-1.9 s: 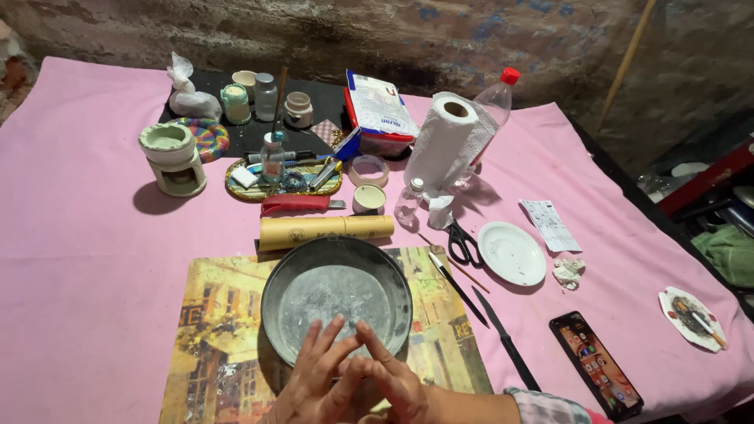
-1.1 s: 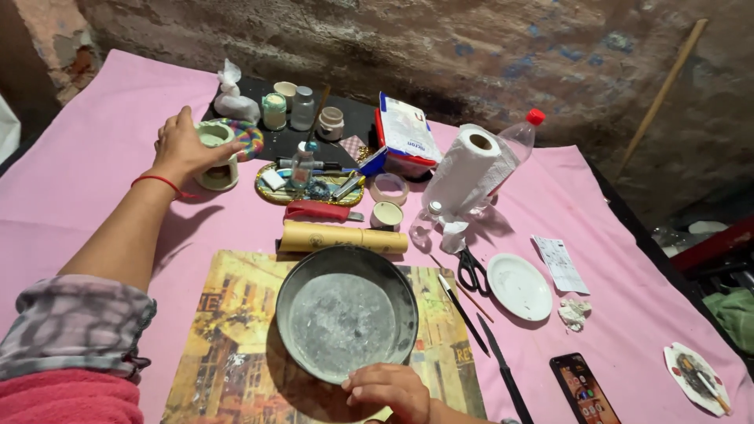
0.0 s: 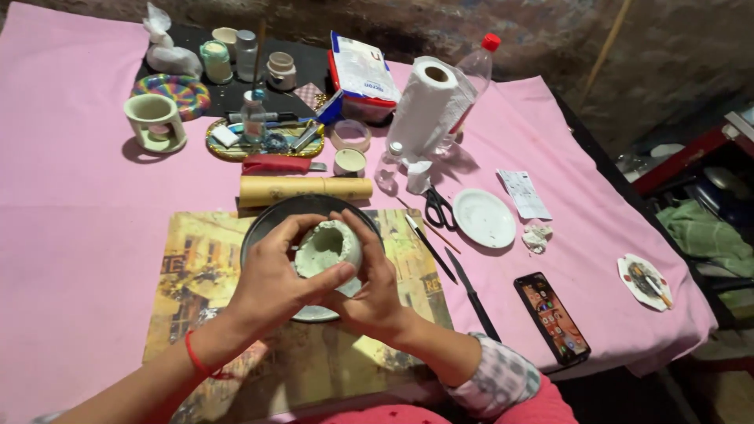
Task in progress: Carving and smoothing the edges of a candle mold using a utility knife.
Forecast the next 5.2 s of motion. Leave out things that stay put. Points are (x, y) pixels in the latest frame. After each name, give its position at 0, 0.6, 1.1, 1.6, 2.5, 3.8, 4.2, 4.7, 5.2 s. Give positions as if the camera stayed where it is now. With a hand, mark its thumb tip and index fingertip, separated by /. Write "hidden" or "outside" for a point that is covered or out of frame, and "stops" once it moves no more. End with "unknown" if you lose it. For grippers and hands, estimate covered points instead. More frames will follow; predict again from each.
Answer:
pale green cast bowl: (326, 251) (329, 239) (326, 243) (325, 243) (330, 240) (330, 215) (330, 210) (334, 215) (342, 208)
clear plastic cup mold: (333, 256) (335, 250) (334, 252) (334, 250) (338, 248) (333, 218) (332, 213) (335, 221) (347, 215)
left hand: (346, 268)/(326, 224) (337, 265)/(323, 222) (328, 262)/(324, 229) (328, 258)/(321, 226) (331, 259)/(317, 219) (316, 197)/(318, 205) (314, 196)/(318, 198) (325, 196)/(321, 184) (342, 224)/(338, 180)
right hand: (310, 296)/(349, 212) (313, 284)/(345, 213) (308, 286)/(338, 209) (312, 289)/(337, 211) (318, 280)/(339, 211) (330, 210)/(334, 196) (323, 218)/(331, 191) (345, 198)/(330, 194) (365, 183)/(333, 195)

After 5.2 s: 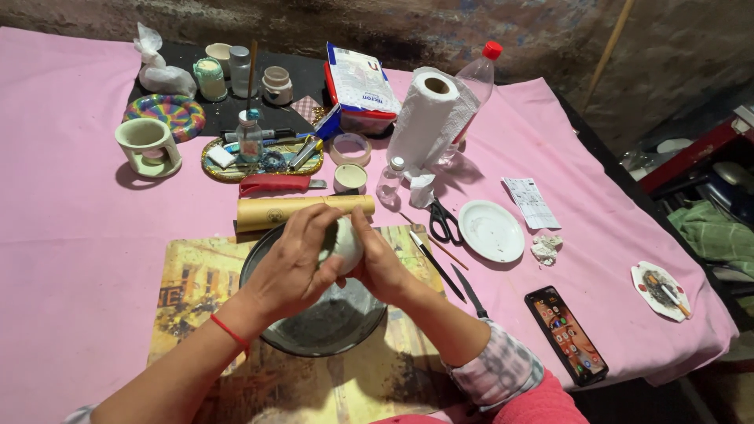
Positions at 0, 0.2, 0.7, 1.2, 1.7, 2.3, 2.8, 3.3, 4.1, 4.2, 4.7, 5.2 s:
pale green cast bowl: (342, 244) (314, 231) (328, 245) (319, 248) (345, 234) (340, 232) (336, 233) (333, 283) (329, 282) (326, 283) (322, 284) (320, 281)
clear plastic cup mold: (346, 245) (315, 231) (327, 245) (318, 248) (357, 231) (352, 228) (372, 212) (350, 208) (151, 203) (193, 193) stops
left hand: (342, 258)/(335, 210) (283, 214)/(310, 209) (282, 215)/(333, 218) (289, 220)/(335, 222) (365, 278)/(330, 209) (347, 266)/(341, 246) (334, 262)/(330, 241) (314, 305)/(325, 300) (311, 315)/(323, 296) (311, 313)/(322, 296) (301, 314)/(316, 298) (292, 313)/(314, 293)
right hand: (365, 209)/(332, 222) (343, 232)/(324, 241) (318, 287)/(355, 232) (301, 289)/(321, 211) (370, 211)/(351, 204) (368, 217)/(348, 196) (399, 190)/(382, 178) (373, 181)/(350, 173) (166, 223)/(139, 179) (198, 216)/(165, 176) (291, 124)/(295, 121) (286, 149)/(287, 147)

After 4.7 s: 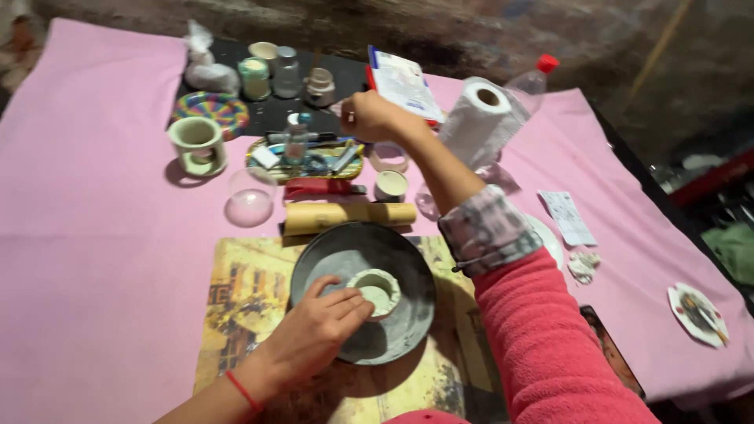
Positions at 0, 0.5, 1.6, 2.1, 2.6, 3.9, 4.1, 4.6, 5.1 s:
pale green cast bowl: (373, 294) (373, 291) (350, 256) (359, 270) (339, 278) (348, 276) (350, 270) (345, 267) (346, 284)
red utility knife: (322, 188) (322, 188) (449, 218) (451, 231) (420, 246) (422, 264) (421, 270) (420, 310) (432, 312)
left hand: (352, 322)/(367, 307) (344, 321)/(368, 303) (323, 267)/(342, 251) (324, 249)/(348, 249) (337, 282)/(330, 236) (322, 250)/(354, 246) (332, 258)/(353, 242) (335, 273)/(340, 237) (372, 325)/(348, 251)
right hand: (341, 130)/(344, 127) (332, 154)/(333, 151) (469, 208)/(445, 190) (439, 241)/(446, 220) (433, 231)/(398, 231) (433, 233)/(408, 263) (433, 237)/(402, 254) (411, 274)/(393, 282) (401, 284)/(390, 282)

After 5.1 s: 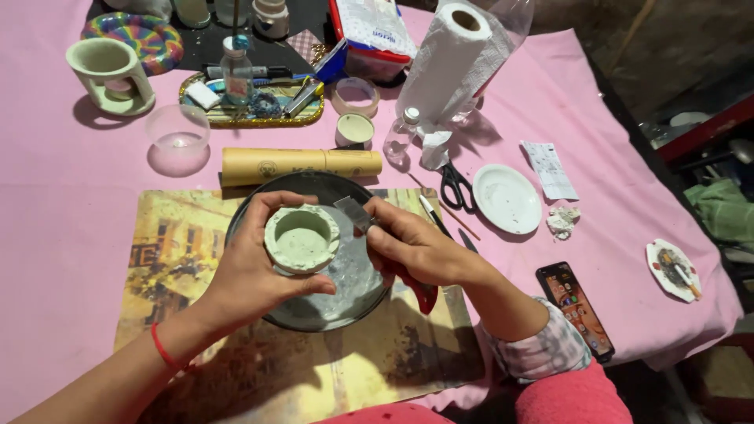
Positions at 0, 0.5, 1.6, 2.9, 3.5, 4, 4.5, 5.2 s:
pale green cast bowl: (302, 239) (318, 253) stops
red utility knife: (401, 269) (370, 245) (362, 256) (361, 256) (360, 257) stops
left hand: (333, 285)/(304, 202) (351, 306)/(319, 214) (351, 304)/(311, 226) (353, 297)/(307, 224) (354, 300)/(309, 229) (350, 295)/(302, 221) (350, 299)/(305, 224) (351, 301)/(307, 226)
right hand: (367, 238)/(355, 237) (349, 291)/(360, 253) (337, 281)/(370, 270) stops

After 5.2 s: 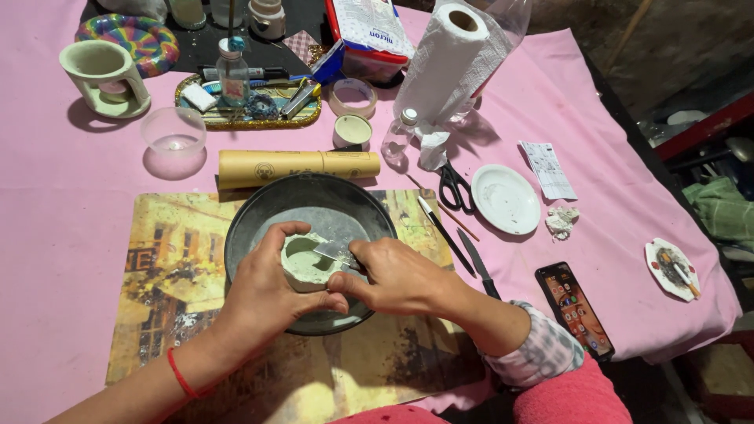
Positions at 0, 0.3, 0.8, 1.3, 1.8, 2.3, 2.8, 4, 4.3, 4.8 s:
pale green cast bowl: (311, 261) (311, 262) (310, 259) (309, 258) (300, 250) (297, 255) stops
red utility knife: (351, 260) (351, 260) (351, 263) (349, 262) (336, 248) (334, 252) (354, 243) (339, 241) stops
left hand: (347, 305)/(303, 229) (347, 305)/(301, 229) (346, 303)/(300, 227) (345, 300)/(297, 227) (339, 289)/(293, 220) (334, 292)/(287, 222) (336, 289)/(290, 220) (328, 308)/(305, 237) (327, 307)/(301, 232) (326, 303)/(297, 233)
right hand: (329, 283)/(366, 273) (333, 284)/(366, 270) (331, 281)/(365, 271) (330, 279)/(363, 264) (322, 271)/(352, 250) (319, 274)/(358, 265) (324, 286)/(364, 250) (324, 288)/(357, 246) (324, 290)/(356, 254) (321, 286)/(353, 245)

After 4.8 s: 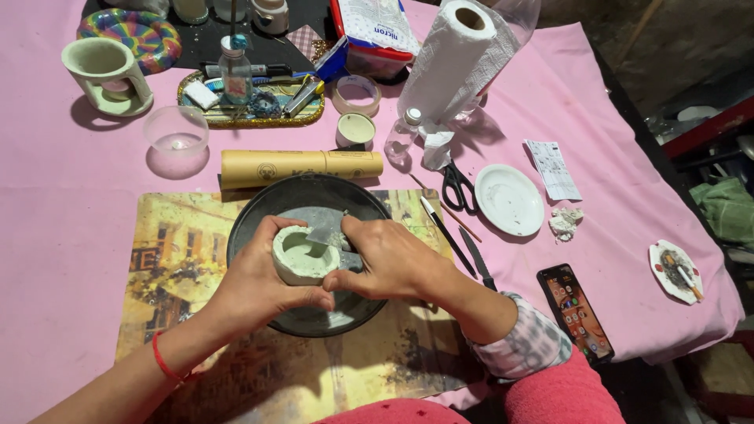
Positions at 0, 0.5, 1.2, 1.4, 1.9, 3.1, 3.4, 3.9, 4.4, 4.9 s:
left hand: (330, 299)/(302, 229) (332, 302)/(302, 228) (333, 297)/(297, 224) (334, 298)/(297, 224) (334, 296)/(296, 225) (309, 278)/(314, 216) (314, 309)/(305, 233) (321, 303)/(314, 233) (323, 305)/(310, 233) (320, 300)/(309, 228)
right hand: (325, 282)/(357, 242) (327, 280)/(364, 259) (325, 276)/(359, 258) (325, 276)/(358, 252) (323, 276)/(358, 260) (326, 277)/(356, 255) (325, 292)/(356, 255) (324, 287)/(356, 259) (327, 287)/(356, 255) (324, 284)/(355, 267)

